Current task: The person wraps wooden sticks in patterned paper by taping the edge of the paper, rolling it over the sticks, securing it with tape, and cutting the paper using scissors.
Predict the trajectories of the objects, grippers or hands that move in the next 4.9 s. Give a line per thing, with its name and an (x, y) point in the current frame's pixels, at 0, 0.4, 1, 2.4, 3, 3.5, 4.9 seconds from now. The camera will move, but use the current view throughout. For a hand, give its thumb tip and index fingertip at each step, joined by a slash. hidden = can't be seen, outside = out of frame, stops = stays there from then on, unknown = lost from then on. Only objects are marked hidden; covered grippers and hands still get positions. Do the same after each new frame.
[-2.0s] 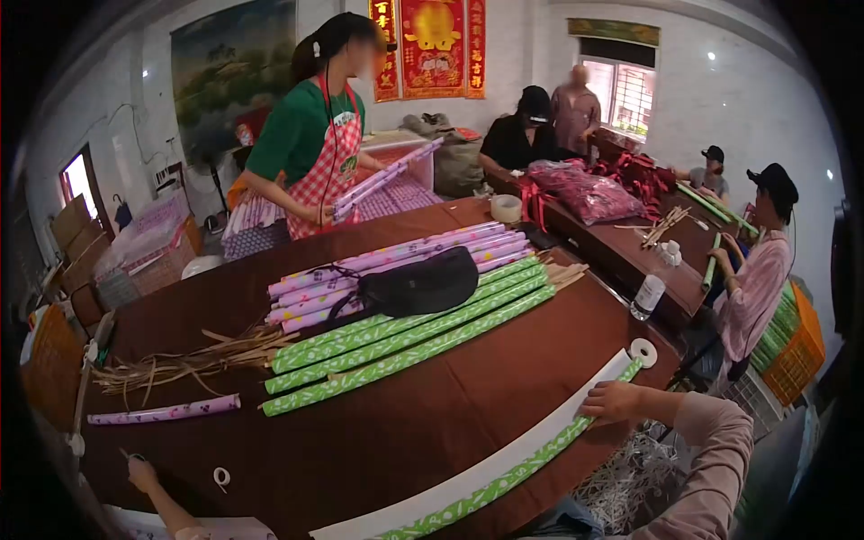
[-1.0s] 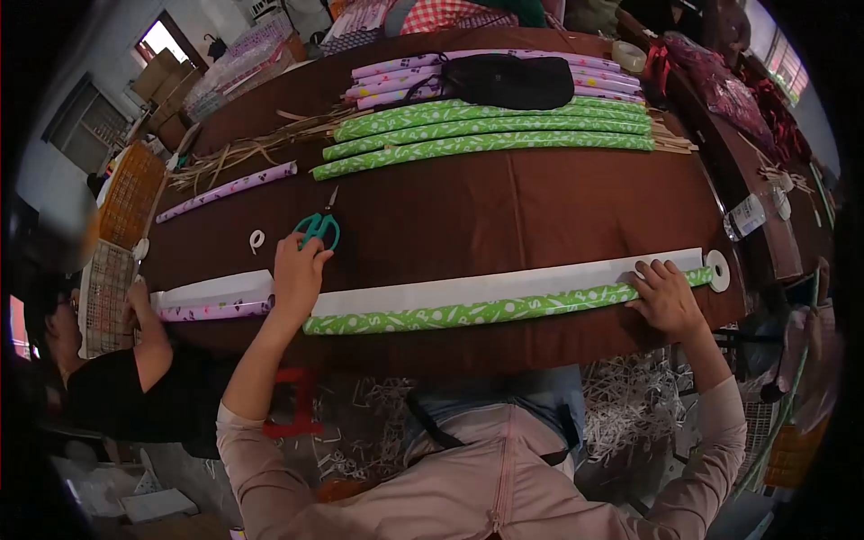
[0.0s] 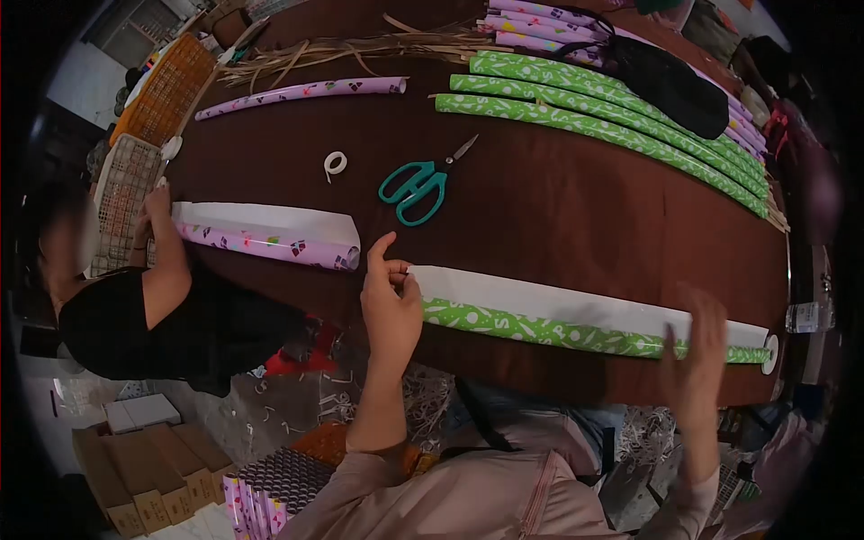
green patterned wrapping paper roll: (594, 325) (611, 333) (601, 330) (603, 329) (603, 327) (612, 327) (663, 341)
white tape backing strip: hidden hidden (405, 276) (414, 252) (413, 252) (412, 250) (794, 348)
left hand: (410, 280)/(395, 238) (408, 282)/(390, 235) (402, 289)/(361, 239) (397, 273)/(381, 233) (396, 270)/(380, 237) (404, 263)/(399, 229) (540, 339)/(543, 317)
right hand: (674, 331)/(679, 292) (425, 275)/(423, 259) (417, 283)/(424, 275) (422, 259)/(425, 255) stops

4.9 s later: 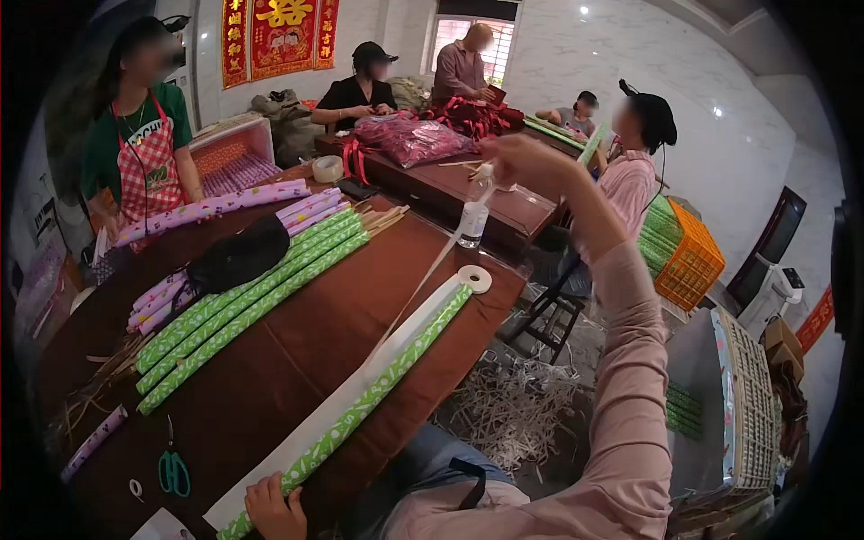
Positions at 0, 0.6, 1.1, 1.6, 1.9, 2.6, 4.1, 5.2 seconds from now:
teal-handled scissors: (171, 459) (171, 459) (171, 459) (171, 459) (171, 459) (181, 450) (275, 456) (309, 461)
green patterned wrapping paper roll: (359, 402) (366, 394) (364, 393) (343, 414) (305, 446) (367, 388) (283, 470) (300, 454)
white tape backing strip: (429, 273) (718, 237) (606, 309) hidden hidden hidden hidden hidden
left hand: (291, 488)/(276, 477) (291, 493)/(275, 482) (291, 492)/(275, 481) (297, 489)/(276, 475) (299, 495)/(275, 478) (295, 497)/(278, 481) (262, 535)/(232, 516) (271, 528)/(230, 510)
right hand: (480, 150)/(480, 162) (778, 105)/(790, 121) (563, 217)/(578, 215) (391, 403)/(375, 379) (282, 414)/(274, 404) (201, 463)/(189, 453) (307, 482)/(301, 459) (332, 490)/(313, 441)

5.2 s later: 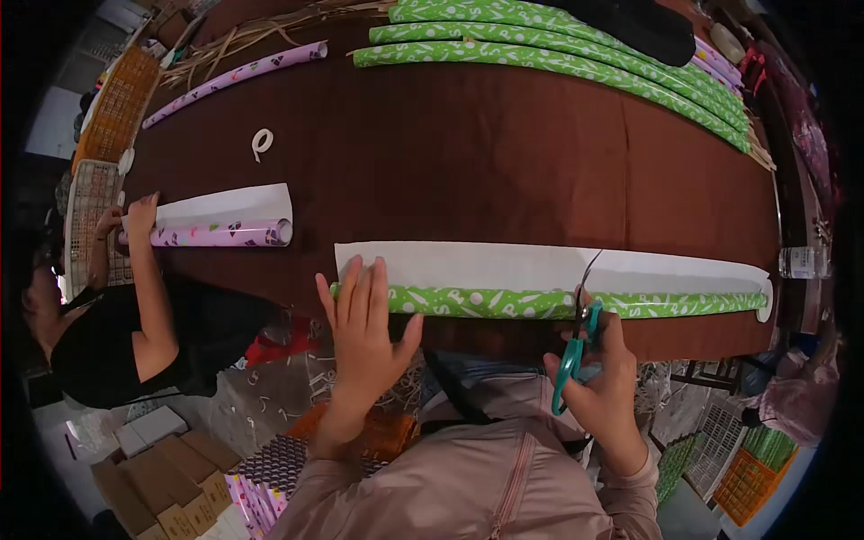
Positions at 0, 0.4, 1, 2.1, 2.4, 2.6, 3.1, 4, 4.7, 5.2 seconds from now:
teal-handled scissors: (579, 328) (583, 332) (627, 342) (527, 333) (527, 333) (526, 332) (528, 331) (531, 326) (542, 352) (616, 293)
green patterned wrapping paper roll: (556, 286) (566, 291) (564, 293) (535, 293) (536, 293) (537, 292) (537, 292) (542, 288) (560, 291) (586, 296)
left hand: (413, 317)/(384, 263) (484, 261)/(503, 187) (491, 257)/(512, 225) (490, 252)/(506, 210) (494, 251)/(508, 208) (494, 253)/(508, 210) (493, 255)/(507, 215) (495, 252)/(505, 214) (498, 253)/(509, 214) (488, 250)/(504, 259)
right hand: (543, 361)/(588, 291) (548, 368)/(591, 293) (581, 369)/(622, 317) (534, 365)/(529, 366) (533, 366)/(529, 365) (534, 366)/(528, 365) (532, 362)/(531, 365) (532, 349)/(539, 364) (586, 398)/(531, 378) (578, 319)/(599, 286)

